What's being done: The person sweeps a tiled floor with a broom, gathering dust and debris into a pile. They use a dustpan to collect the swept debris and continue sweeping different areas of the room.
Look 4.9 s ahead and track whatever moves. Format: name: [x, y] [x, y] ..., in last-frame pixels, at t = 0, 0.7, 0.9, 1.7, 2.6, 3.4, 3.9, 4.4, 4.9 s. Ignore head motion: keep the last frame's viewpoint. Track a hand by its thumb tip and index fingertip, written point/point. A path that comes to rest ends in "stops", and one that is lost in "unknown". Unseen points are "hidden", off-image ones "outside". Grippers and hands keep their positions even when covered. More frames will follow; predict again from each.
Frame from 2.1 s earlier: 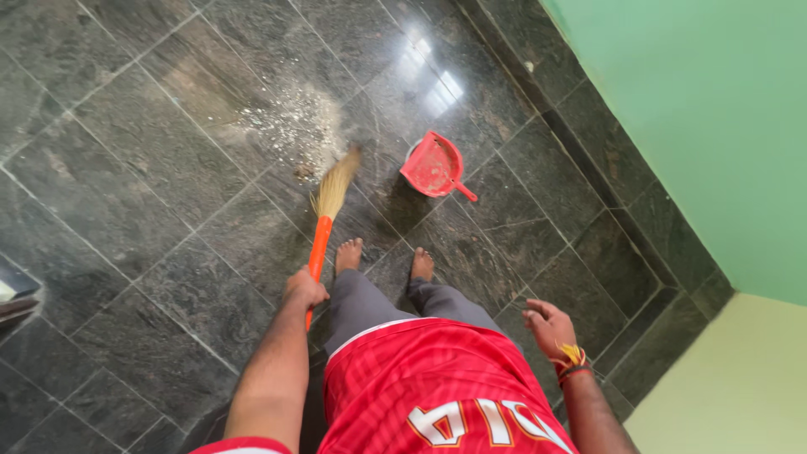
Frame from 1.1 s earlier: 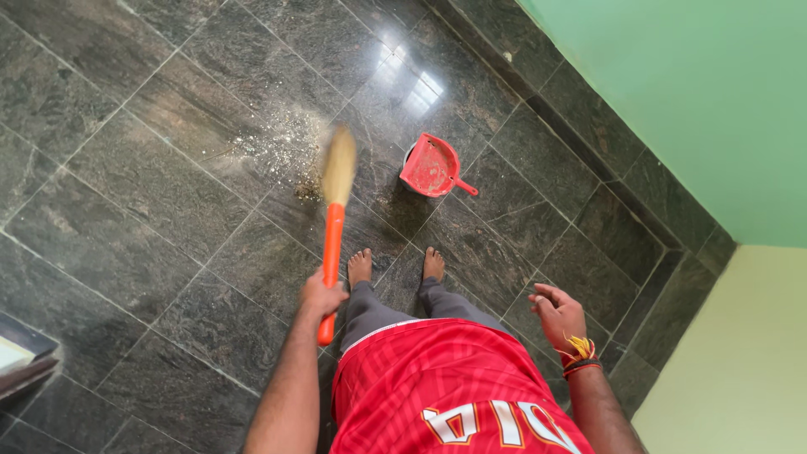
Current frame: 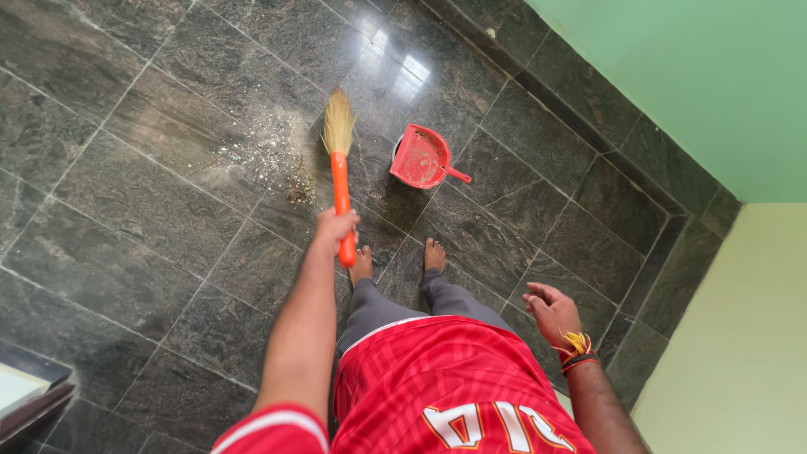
grass broom with orange handle: [339, 164] [320, 179] [328, 172] [356, 166] [528, 146] [628, 357] [598, 250] [663, 320] [634, 185]
left hand: [357, 215]/[352, 213] [339, 239]/[335, 231] [345, 226]/[338, 218] [363, 217]/[358, 204] [484, 249]/[477, 209] [534, 235]/[522, 222] [596, 240]/[582, 231] [613, 196]/[597, 189] [709, 114]/[687, 109]
right hand: [534, 298]/[530, 285] [531, 296]/[527, 285] [523, 286]/[519, 275] [526, 324]/[520, 313] [533, 267]/[520, 261] [598, 347]/[598, 351] [600, 332]/[602, 313] [629, 317]/[623, 320] [652, 252]/[647, 237]

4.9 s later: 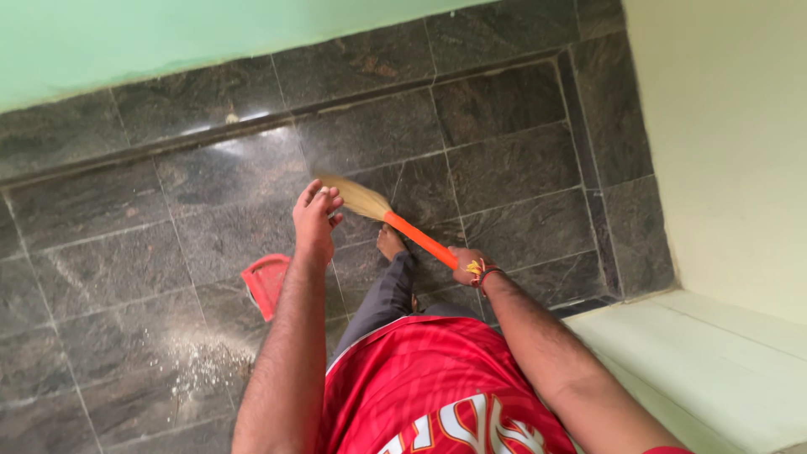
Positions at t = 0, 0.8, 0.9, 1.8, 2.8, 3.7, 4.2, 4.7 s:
grass broom with orange handle: [393, 219] [486, 160] [447, 146] [439, 98] [300, 131] [219, 185] [147, 246] [121, 231]
left hand: [324, 193]/[319, 182] [262, 222]/[268, 219] [257, 217]/[263, 214] [300, 215]/[301, 210] [297, 283]/[297, 278] [310, 331]/[312, 326] [252, 342]/[255, 335] [219, 332]/[225, 326]
right hand: [458, 269]/[450, 250] [499, 210]/[502, 207] [492, 198]/[490, 188] [465, 112]/[462, 110] [391, 119]/[378, 120] [286, 182]/[282, 179] [218, 198]/[201, 197] [149, 174]/[145, 178]

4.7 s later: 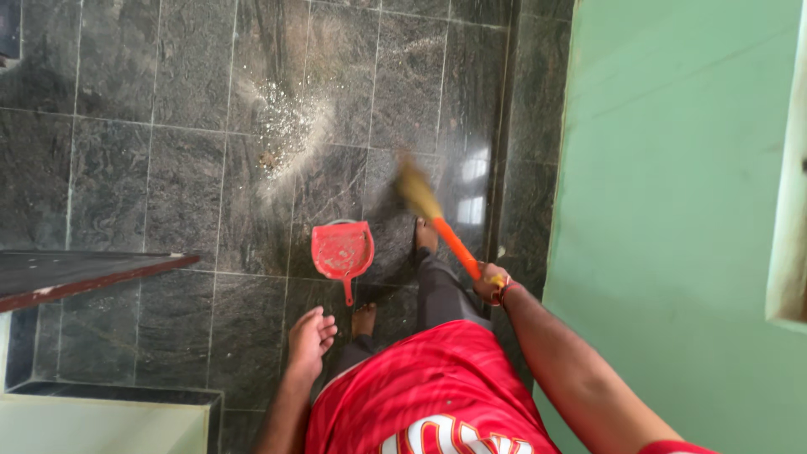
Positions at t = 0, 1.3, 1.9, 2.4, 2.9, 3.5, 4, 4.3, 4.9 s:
grass broom with orange handle: [438, 223] [511, 68] [468, 7] [440, 32] outside [378, 32] outside outside [390, 8]
left hand: [319, 315]/[322, 307] [326, 181]/[326, 179] [349, 119]/[345, 122] [380, 83]/[375, 92] [361, 145]/[357, 148] [358, 178]/[361, 180] [359, 203]/[359, 206] [345, 214]/[342, 221] [353, 179]/[358, 183]
right hand: [476, 283]/[474, 265] [530, 145]/[527, 136] [552, 59]/[539, 49] [502, 49]/[495, 51] [516, 11]/[507, 11] [448, 34]/[444, 36] outside [394, 17]/[395, 18] [498, 27]/[479, 15]

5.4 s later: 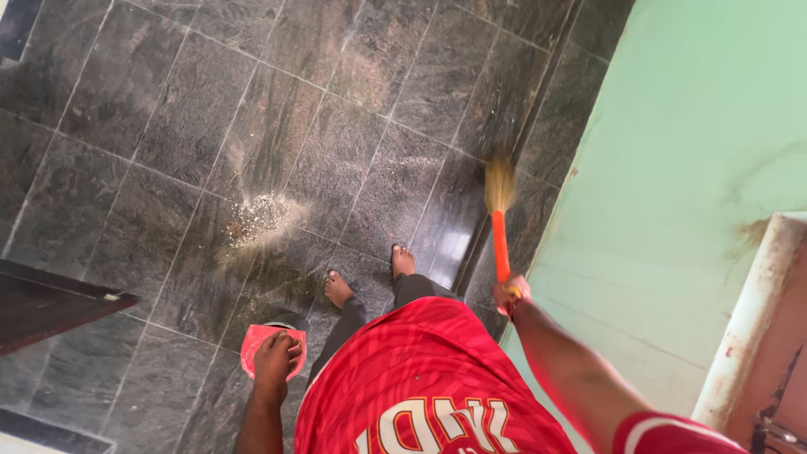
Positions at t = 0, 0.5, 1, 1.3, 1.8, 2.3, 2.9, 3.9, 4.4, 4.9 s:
grass broom with orange handle: [498, 217] [457, 190] [414, 200] [377, 159] [473, 122] [390, 37] [311, 79] [224, 57] outside [225, 81]
left hand: [287, 335]/[289, 331] [302, 299]/[300, 293] [306, 289]/[305, 286] [290, 242]/[291, 241] [283, 178]/[284, 179] [305, 137]/[301, 140] [277, 199]/[280, 201] [261, 170]/[260, 179] [264, 155]/[265, 167] [263, 159]/[264, 170]
right hand: [491, 291]/[496, 277] [515, 268]/[510, 248] [456, 244]/[448, 236] [452, 214]/[445, 201] [484, 170]/[480, 165] [473, 79]/[466, 74] [375, 76]/[371, 78] [271, 8]/[272, 8] outside [271, 13]/[266, 18]

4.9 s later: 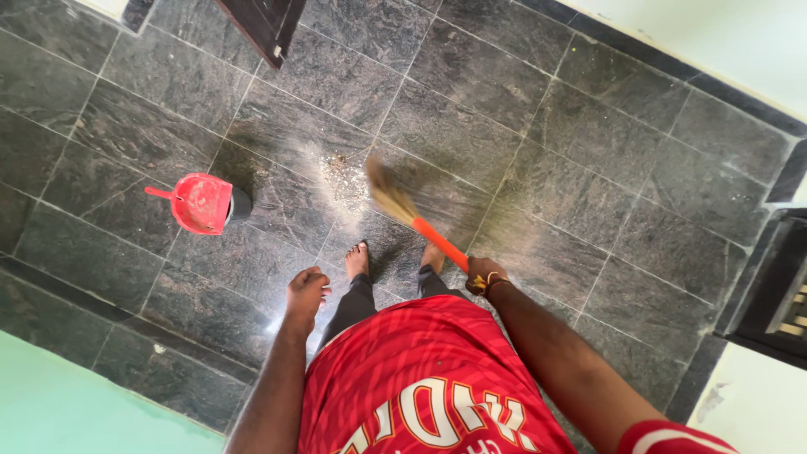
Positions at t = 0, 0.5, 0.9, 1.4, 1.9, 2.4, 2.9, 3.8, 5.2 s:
grass broom with orange handle: [420, 224] [467, 229] [421, 242] [556, 333] [536, 341] [564, 260] [585, 335] [669, 188] outside
left hand: [324, 278]/[321, 270] [309, 285]/[310, 277] [322, 270]/[323, 265] [359, 250]/[359, 247] [427, 229]/[423, 220] [505, 216]/[501, 205] [520, 170]/[514, 168] [580, 135]/[570, 134] [743, 155]/[722, 154]
right hand: [474, 278]/[474, 268] [523, 313]/[518, 292] [479, 307]/[475, 296] [509, 417]/[508, 411] [510, 369]/[508, 365] [561, 358]/[560, 354] [575, 329]/[573, 329] [675, 282]/[678, 279] outside

